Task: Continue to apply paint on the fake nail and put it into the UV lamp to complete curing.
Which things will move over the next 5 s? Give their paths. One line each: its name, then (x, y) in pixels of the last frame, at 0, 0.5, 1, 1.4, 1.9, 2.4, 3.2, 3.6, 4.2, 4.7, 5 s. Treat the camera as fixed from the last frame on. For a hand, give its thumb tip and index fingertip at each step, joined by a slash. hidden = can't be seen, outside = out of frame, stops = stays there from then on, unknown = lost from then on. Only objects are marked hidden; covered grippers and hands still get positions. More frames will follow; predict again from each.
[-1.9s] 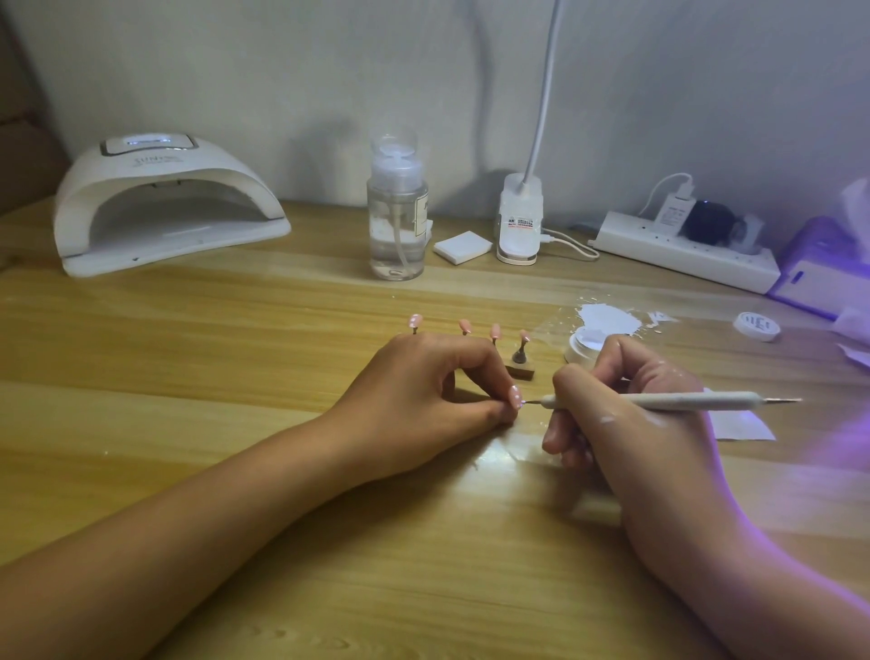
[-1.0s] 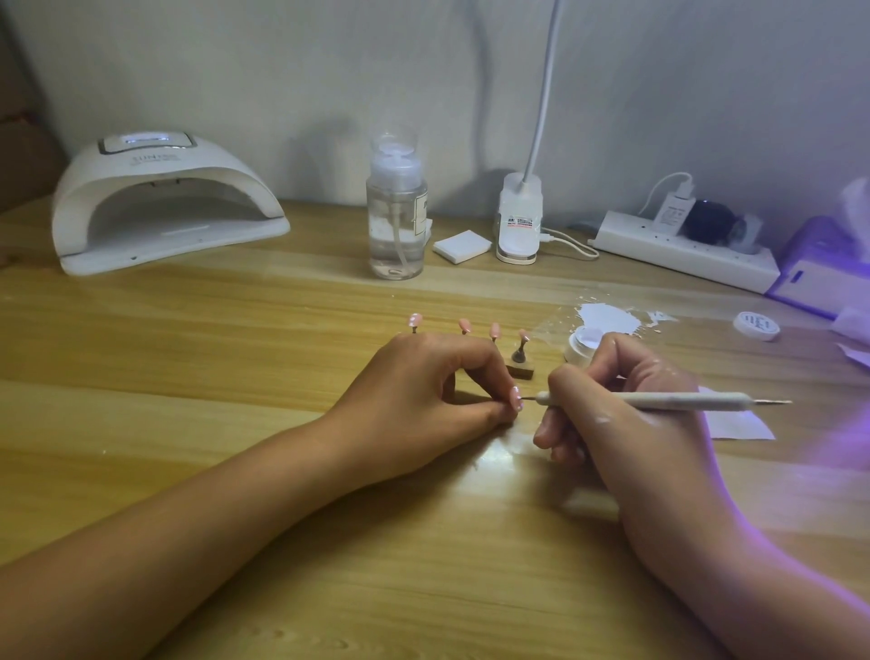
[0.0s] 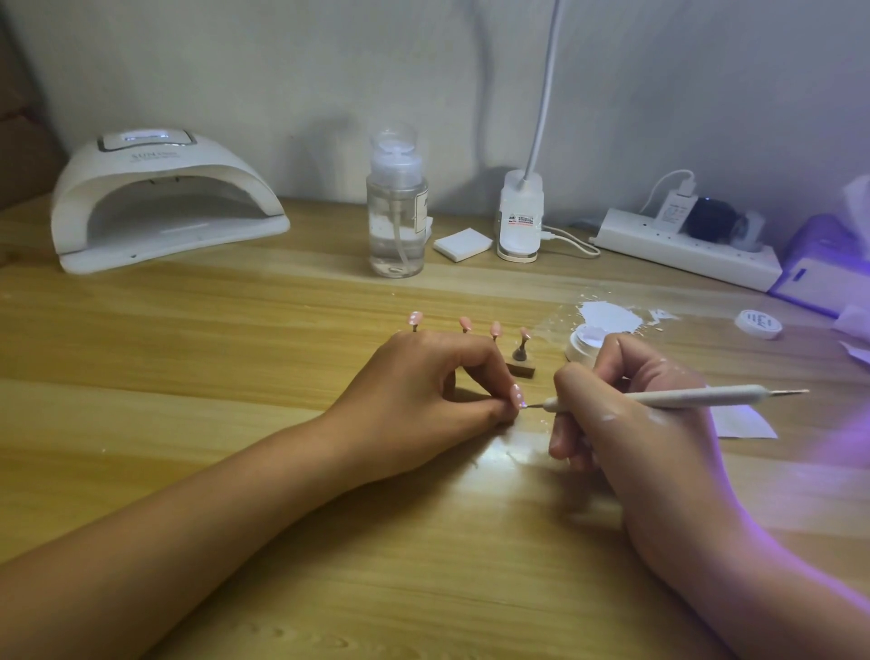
white dotting pen: (666, 399) (661, 399) (718, 399) (735, 403) (710, 406) (698, 399) (698, 399) (703, 400) (721, 343) (707, 359) (706, 353)
pink fake nail on metal peg: (518, 399) (516, 398) (516, 396) (505, 355) (438, 311) (441, 326) (435, 329) (427, 317) stops
pink fake nail on metal peg: (466, 325) (466, 325) (466, 325) (466, 325) (466, 325) (466, 325) (459, 329) (454, 325) (484, 363) (512, 398) (504, 391)
pink fake nail on metal peg: (496, 331) (496, 331) (496, 331) (496, 331) (496, 331) (496, 331) (489, 331) (481, 320) stops
wooden nail holder bar: (517, 367) (517, 367) (517, 367) (517, 367) (517, 367) (517, 367) (458, 340) (457, 339) (453, 331) stops
left hand: (514, 408)/(521, 406) (512, 404)/(521, 402) (506, 402)/(516, 398) (507, 362)/(506, 354) (448, 320)/(442, 314) (455, 339)/(444, 311) (441, 344)/(425, 319) (472, 339)/(446, 308) (509, 349)/(513, 352) (520, 401)/(524, 383) (471, 325)/(453, 278)
right hand: (549, 388)/(597, 413) (557, 392)/(586, 412) (610, 344)/(657, 388) (630, 347)/(674, 395) (611, 336)/(655, 401) (599, 345)/(653, 406) (602, 341)/(644, 401) (601, 344)/(648, 391) (664, 290)/(680, 322) (656, 295)/(666, 325) (658, 289)/(665, 323)

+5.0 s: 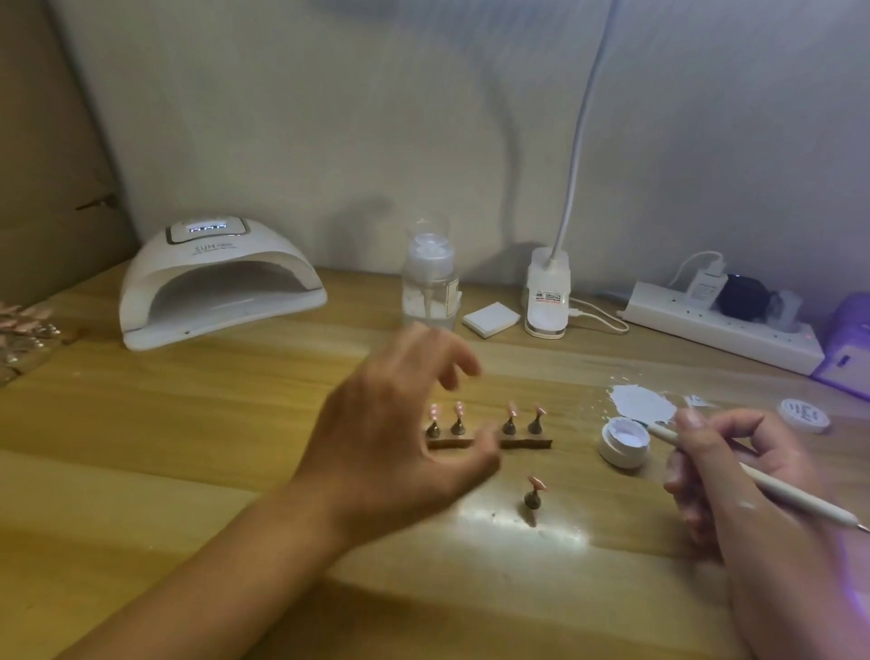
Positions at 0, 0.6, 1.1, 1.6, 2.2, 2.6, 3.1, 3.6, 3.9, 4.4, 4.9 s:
white dotting pen: (748, 475) (725, 474) (742, 467) (758, 477) (745, 472) (770, 465) (724, 456) (710, 455) (716, 454) (698, 500) (679, 500)
pink fake nail on metal peg: (534, 493) (534, 493) (534, 493) (534, 493) (534, 493) (534, 493) (542, 487) (538, 474) (544, 478) stops
left hand: (504, 437)/(485, 386) (471, 436)/(465, 431) (474, 431)/(464, 415) (454, 419)/(439, 407) (456, 418)/(444, 412) (445, 410)/(424, 378) (563, 498)/(558, 490) (547, 482)/(549, 485) (550, 489)/(552, 488) (540, 493)/(550, 490) (541, 494)/(554, 490)
right hand: (693, 403)/(702, 435) (677, 412)/(682, 440) (686, 406)/(702, 429) (691, 404)/(713, 444) (687, 409)/(705, 441) (713, 391)/(737, 431) (665, 407)/(691, 447) (648, 410)/(671, 442) (659, 408)/(683, 447) (594, 433)/(626, 464) (583, 464)/(614, 485)

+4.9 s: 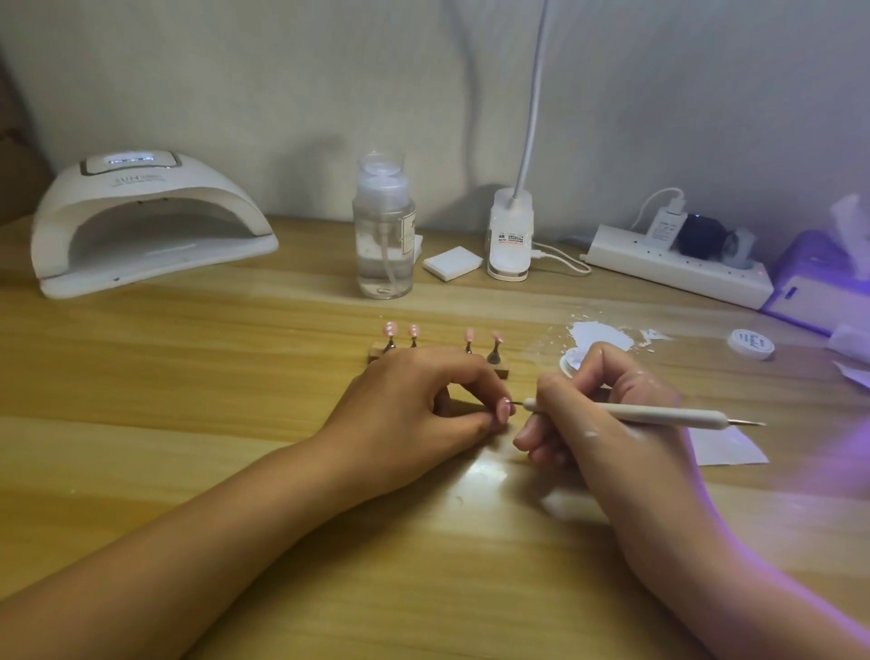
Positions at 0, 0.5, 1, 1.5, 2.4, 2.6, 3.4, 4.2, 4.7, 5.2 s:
right hand: (539, 387)/(568, 405) (534, 385)/(565, 409) (535, 382)/(565, 407) (534, 377)/(566, 405) (537, 405)/(565, 414) (531, 403)/(566, 418) stops

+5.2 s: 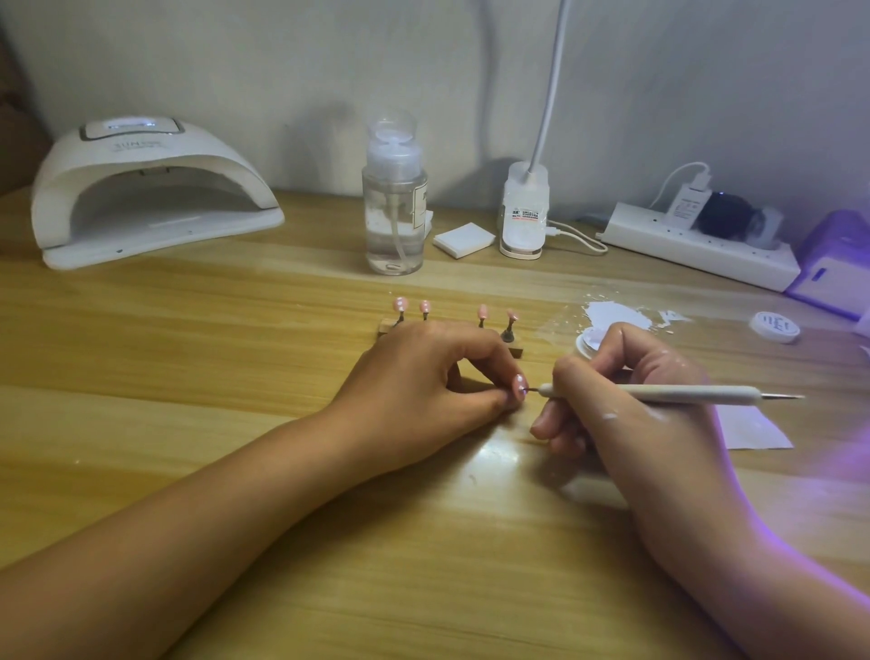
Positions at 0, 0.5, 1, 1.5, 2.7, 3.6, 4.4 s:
right hand: (549, 374)/(578, 393) (558, 389)/(575, 400) (554, 392)/(574, 402) (553, 391)/(574, 401) (553, 364)/(591, 392) (556, 389)/(578, 403) (557, 390)/(582, 405)

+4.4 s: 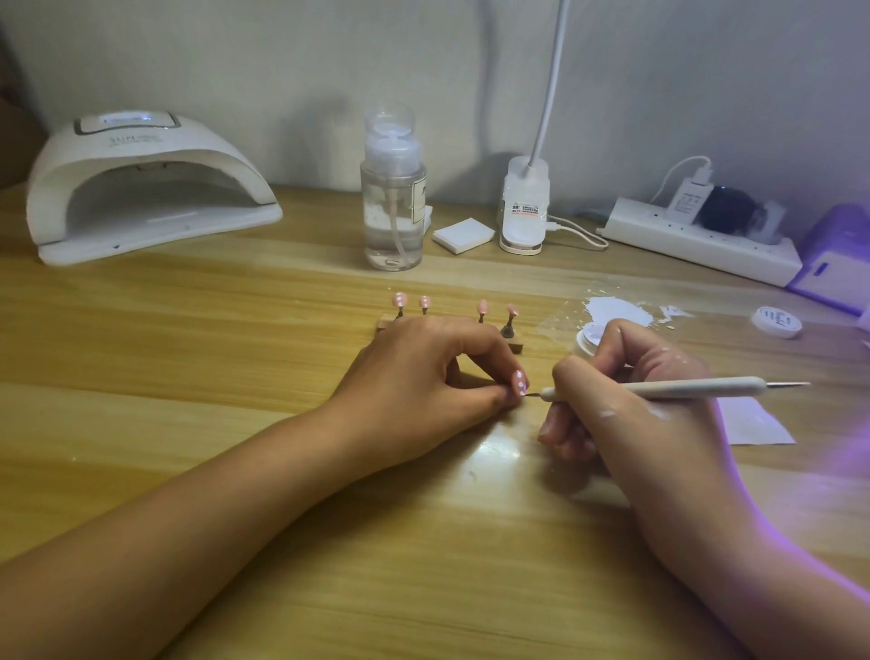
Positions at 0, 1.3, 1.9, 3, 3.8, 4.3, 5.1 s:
white dotting pen: (663, 389) (663, 389) (674, 387) (663, 389) (736, 392) (724, 396) (721, 390)
pink fake nail on metal peg: (519, 385) (521, 390) (522, 389) (521, 389) (517, 385) (458, 257) (454, 315)
left hand: (514, 395)/(524, 391) (515, 398)/(527, 391) (514, 398)/(528, 392) (513, 396)/(528, 394) (517, 385)/(529, 366) (475, 270)/(469, 262) (504, 316)/(488, 299)
right hand: (558, 386)/(583, 401) (556, 363)/(591, 387) (560, 358)/(604, 383) (560, 380)/(582, 392) (626, 325)/(664, 377) (618, 336)/(654, 382) (622, 313)/(654, 368)

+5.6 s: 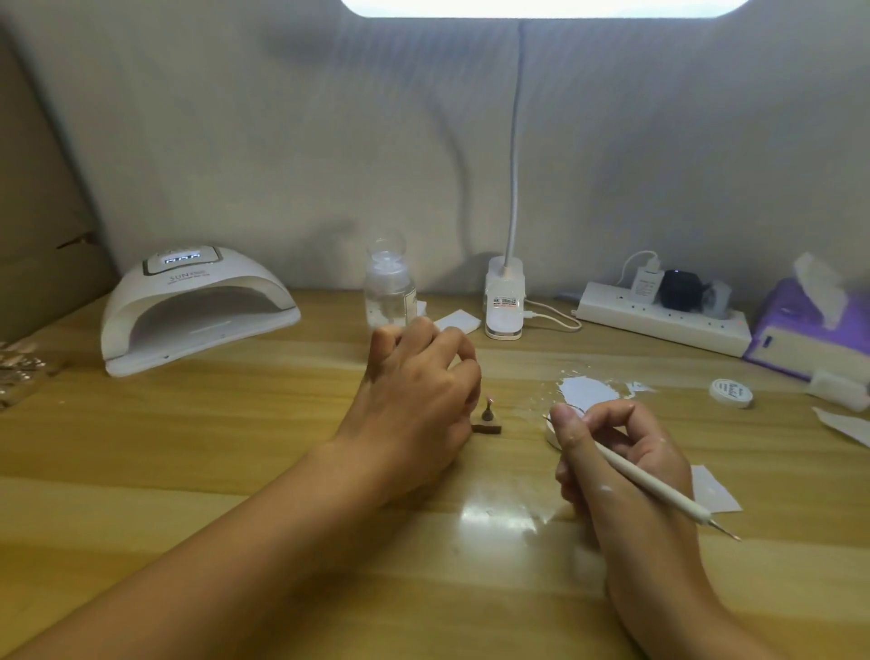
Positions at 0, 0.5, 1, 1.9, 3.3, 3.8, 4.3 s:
white dotting pen: (636, 475) (677, 401) (635, 409) (680, 417) (644, 456) stops
pink fake nail on metal peg: (498, 438) (538, 480) (533, 463) (536, 468) stops
left hand: (465, 406)/(469, 404) (528, 483)/(558, 478) (541, 477)/(537, 473) (539, 479)/(541, 474) stops
right hand: (560, 412)/(581, 433) (635, 365)/(638, 389) (593, 384)/(609, 416) (609, 370)/(615, 381) (553, 430)/(589, 459) stops

